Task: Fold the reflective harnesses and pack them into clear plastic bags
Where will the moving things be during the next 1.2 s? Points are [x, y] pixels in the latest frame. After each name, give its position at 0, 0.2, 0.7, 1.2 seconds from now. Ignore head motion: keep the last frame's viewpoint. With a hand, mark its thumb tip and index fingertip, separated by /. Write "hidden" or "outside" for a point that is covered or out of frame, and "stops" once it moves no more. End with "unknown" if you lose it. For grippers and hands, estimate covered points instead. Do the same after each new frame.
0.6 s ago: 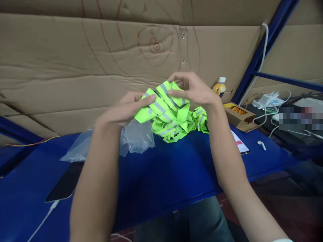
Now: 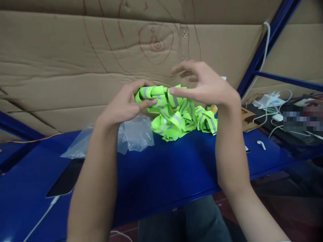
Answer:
neon green reflective harness: [160, 99] [157, 97] [161, 101] [159, 92]
left hand: [162, 103]/[159, 94] [159, 99]/[154, 92] [160, 89]/[152, 73] [161, 102]/[147, 92]
right hand: [169, 92]/[170, 78] [165, 102]/[168, 100] [170, 89]/[170, 91] [177, 71]/[176, 73]

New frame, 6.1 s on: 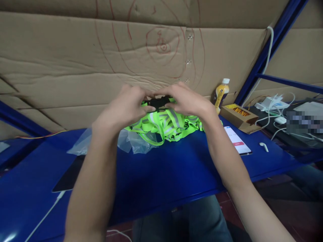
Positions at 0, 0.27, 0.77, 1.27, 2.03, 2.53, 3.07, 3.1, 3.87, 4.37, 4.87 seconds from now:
neon green reflective harness: [154, 120] [153, 112] [150, 109] [151, 104] [151, 108] [152, 107] [155, 107] [155, 108] [167, 107] [166, 100] [165, 111]
left hand: [156, 111]/[159, 103] [156, 94]/[151, 87] [159, 97]/[150, 90] [152, 79]/[149, 92] [164, 98]/[155, 84] [150, 79]/[153, 95] [169, 106]/[165, 95] [170, 105]/[165, 95] [175, 90]/[168, 103] [173, 82]/[166, 75] [181, 110]/[169, 109]
right hand: [165, 106]/[154, 100] [163, 90]/[156, 89] [162, 99]/[155, 86] unknown

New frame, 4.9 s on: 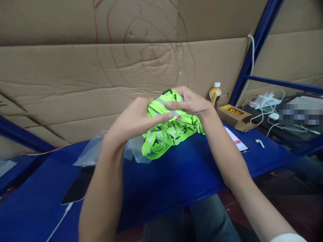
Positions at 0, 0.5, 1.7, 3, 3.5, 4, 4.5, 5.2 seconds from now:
neon green reflective harness: [161, 118] [160, 107] [157, 105] [154, 114] [159, 105] [152, 104] [156, 99] [171, 138]
left hand: [176, 116]/[165, 115] [164, 109]/[163, 111] [160, 108]/[158, 106] [149, 90]/[154, 103] [166, 108]/[158, 95] [148, 83]/[157, 93] [170, 105]/[157, 81] [161, 130]/[167, 120]
right hand: [164, 108]/[167, 108] [161, 94]/[166, 107] [152, 90]/[163, 105] [147, 104]/[150, 97] [161, 115]/[157, 103] [157, 102]/[149, 93] [155, 88]/[154, 89] [162, 144]/[163, 127]

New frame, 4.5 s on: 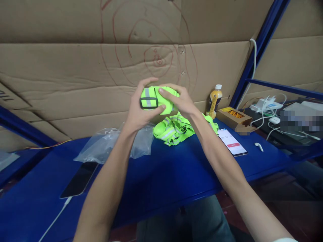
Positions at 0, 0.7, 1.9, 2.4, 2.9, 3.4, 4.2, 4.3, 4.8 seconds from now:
neon green reflective harness: [157, 99] [171, 138] [177, 130] [181, 127] [179, 127] [183, 127] [176, 131] stops
clear plastic bag: [141, 143] [141, 143] [141, 140] [142, 134] [139, 140] [159, 133] [160, 137] [160, 138] [160, 140]
left hand: [171, 105]/[159, 82] [160, 129]/[167, 120] [153, 133]/[131, 125] [144, 129]/[144, 116] [149, 142]/[135, 123] [168, 144]/[160, 117] [174, 139]/[165, 126] [174, 140]/[166, 126] [171, 141]/[169, 121]
right hand: [156, 89]/[155, 89] [161, 143]/[163, 127] [174, 132]/[175, 121] [179, 127]/[181, 115] [177, 129]/[179, 117] [180, 132]/[180, 118] [171, 136]/[172, 122] [171, 138]/[172, 123] [170, 135]/[173, 123]

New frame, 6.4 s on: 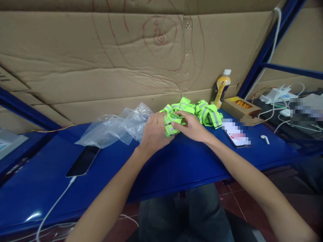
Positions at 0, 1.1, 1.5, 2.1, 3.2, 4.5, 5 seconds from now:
neon green reflective harness: [171, 124] [152, 130] [163, 128] [174, 138] [169, 136] [172, 142] [172, 144]
clear plastic bag: [158, 126] [155, 130] [165, 128] [173, 135] [169, 135] [171, 140] [170, 141]
left hand: [172, 131]/[168, 117] [175, 132]/[174, 114] [171, 131]/[164, 121] [172, 120]/[175, 121] [160, 115]/[161, 119] [168, 118]/[166, 123] [168, 119]/[167, 123]
right hand: [169, 125]/[170, 120] [171, 132]/[168, 134] [175, 115]/[170, 115] [171, 126]/[174, 126] [178, 116]/[179, 118] [172, 120]/[175, 122] [170, 123]/[174, 124]

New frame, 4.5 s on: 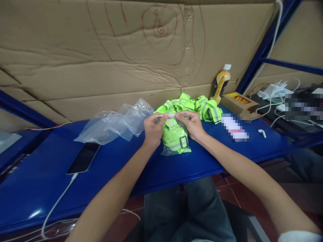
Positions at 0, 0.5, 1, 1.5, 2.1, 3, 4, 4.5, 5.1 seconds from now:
neon green reflective harness: [175, 136] [174, 138] [171, 135] [147, 114] [147, 119] stops
clear plastic bag: [175, 134] [173, 135] [170, 132] [143, 110] [143, 118] [143, 114] stops
neon green reflective harness: [172, 107] [172, 107] [172, 107] [172, 107] [166, 111] [177, 81] [167, 83] [156, 90] [160, 88]
left hand: [169, 113]/[167, 118] [170, 114]/[168, 118] [166, 110]/[168, 115] [144, 101]/[131, 99] [148, 113]/[142, 107] [172, 85]/[170, 80] unknown
right hand: [174, 115]/[176, 117] [172, 117]/[176, 119] [177, 112]/[181, 119] [176, 117]/[176, 112] [172, 118]/[171, 109] [180, 70]/[182, 72] [177, 80]/[179, 78] [175, 74]/[172, 74] [172, 84]/[172, 83]

